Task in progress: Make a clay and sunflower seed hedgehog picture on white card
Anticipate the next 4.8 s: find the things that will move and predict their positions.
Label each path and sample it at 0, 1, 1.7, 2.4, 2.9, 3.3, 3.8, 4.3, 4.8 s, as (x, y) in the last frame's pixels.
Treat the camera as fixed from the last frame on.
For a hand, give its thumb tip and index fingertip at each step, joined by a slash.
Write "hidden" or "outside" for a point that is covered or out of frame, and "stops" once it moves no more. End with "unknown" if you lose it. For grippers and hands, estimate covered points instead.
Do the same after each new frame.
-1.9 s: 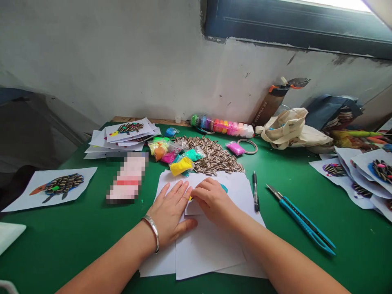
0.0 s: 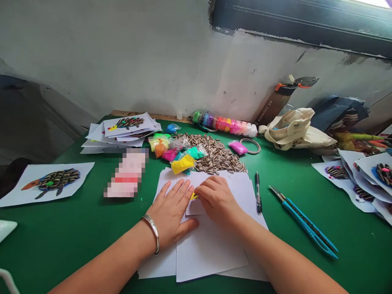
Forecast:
right hand: (200, 193)/(195, 195) (198, 196)/(195, 198) (199, 195)/(195, 197) (210, 184)/(205, 187) (200, 195)/(195, 197) (200, 195)/(195, 197) (212, 181)/(207, 184) stops

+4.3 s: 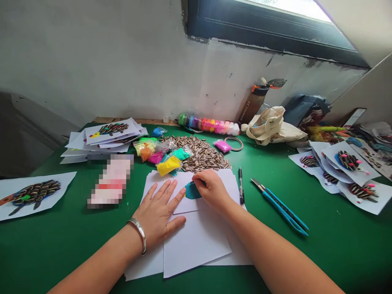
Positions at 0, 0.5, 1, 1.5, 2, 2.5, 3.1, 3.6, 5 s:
left hand: (183, 217)/(186, 191) (183, 216)/(187, 190) (182, 214)/(181, 185) (188, 214)/(189, 189) (188, 215)/(189, 188) (189, 183)/(190, 178) (177, 188)/(186, 184) (184, 198)/(189, 191) (166, 172)/(167, 158)
right hand: (197, 179)/(192, 183) (197, 180)/(192, 183) (205, 177)/(200, 177) (204, 178)/(198, 180) (204, 177)/(199, 179) (215, 172)/(210, 172) (219, 177)/(213, 181) (215, 180)/(215, 186) (215, 179)/(212, 186)

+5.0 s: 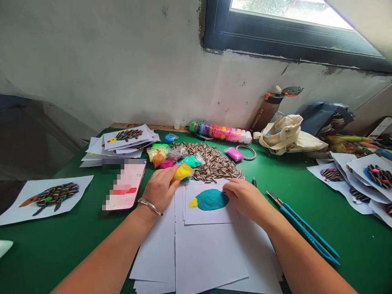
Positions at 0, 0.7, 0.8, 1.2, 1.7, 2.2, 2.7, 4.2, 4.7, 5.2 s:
yellow clay bag: (183, 172) (185, 173) (183, 173) (187, 175) (192, 179) (192, 181) (183, 181) (190, 179) stops
magenta clay bag: (167, 164) (167, 164) (167, 164) (167, 164) (167, 164) (167, 164) (167, 164) (191, 207) (189, 206) (191, 193)
left hand: (179, 180)/(180, 165) (180, 180)/(181, 167) (179, 180)/(181, 166) (182, 183)/(185, 167) (186, 187)/(191, 171) (187, 188)/(192, 171) (182, 184)/(185, 173) (201, 195)/(196, 206) (198, 195)/(194, 203) (203, 204)/(197, 174)
right hand: (229, 189)/(225, 197) (227, 189)/(227, 198) (226, 188)/(226, 197) (206, 176)/(203, 176) (201, 174)/(197, 177) (199, 176)/(199, 183) (177, 154)/(177, 159) (204, 201)/(208, 205) (202, 194)/(204, 204) (203, 192)/(207, 198)

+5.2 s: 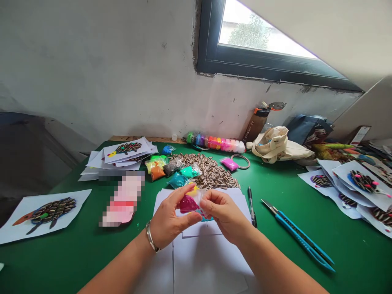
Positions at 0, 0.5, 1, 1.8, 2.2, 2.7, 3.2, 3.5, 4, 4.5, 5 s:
magenta clay bag: (189, 204) (190, 208) (191, 211) (191, 214) (188, 212) (187, 201) (188, 202) (188, 200) (187, 199) (188, 202) (192, 205)
left hand: (201, 214)/(195, 185) (199, 210)/(197, 209) (198, 204)/(196, 210) (194, 202)/(195, 204) (192, 199)/(196, 197) (196, 203)/(194, 195) (193, 198)/(192, 191) (194, 199)/(192, 195) (194, 201)/(189, 191) (197, 205)/(193, 193) (200, 209)/(197, 195)
right hand: (201, 202)/(205, 208) (208, 196)/(211, 211) (201, 206)/(208, 217) (202, 205)/(204, 215) (197, 216)/(199, 222) (198, 205)/(200, 218) (203, 203)/(204, 215) (202, 202)/(204, 214) (199, 201)/(201, 216) (198, 204)/(199, 218) (200, 211)/(201, 217)

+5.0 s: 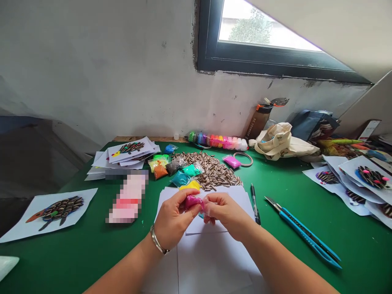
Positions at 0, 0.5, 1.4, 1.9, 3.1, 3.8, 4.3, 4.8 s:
magenta clay bag: (194, 203) (193, 201) (192, 201) (190, 198) (197, 206) (193, 202) (191, 200) (181, 188)
left hand: (202, 206)/(200, 193) (200, 204)/(197, 192) (199, 204)/(197, 191) (195, 200)/(193, 189) (202, 210)/(203, 196) (198, 204)/(198, 192) (196, 202)/(194, 190) (182, 183)/(179, 178)
right hand: (202, 208)/(204, 214) (201, 202)/(200, 214) (200, 204)/(205, 213) (204, 204)/(204, 212) (207, 215)/(210, 221) (208, 208)/(210, 216) (210, 210)/(208, 212) (215, 183)/(209, 189)

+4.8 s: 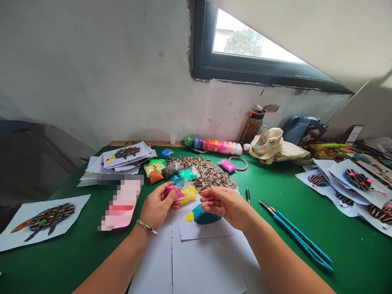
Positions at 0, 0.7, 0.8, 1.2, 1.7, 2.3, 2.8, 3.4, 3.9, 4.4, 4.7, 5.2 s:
left hand: (178, 188)/(175, 183) (179, 190)/(172, 177) (178, 190)/(172, 177) (178, 191)/(172, 177) (180, 190)/(173, 177) (178, 188)/(170, 176) (179, 190)/(172, 178) stops
right hand: (211, 188)/(205, 194) (207, 195)/(204, 196) (207, 194)/(205, 197) (206, 197)/(202, 199) (206, 198)/(203, 194) (202, 196)/(200, 201) (203, 194)/(200, 201) (200, 201)/(204, 211) (199, 203)/(202, 214) (202, 203)/(198, 206) (199, 204)/(202, 214) (194, 209)/(196, 219)

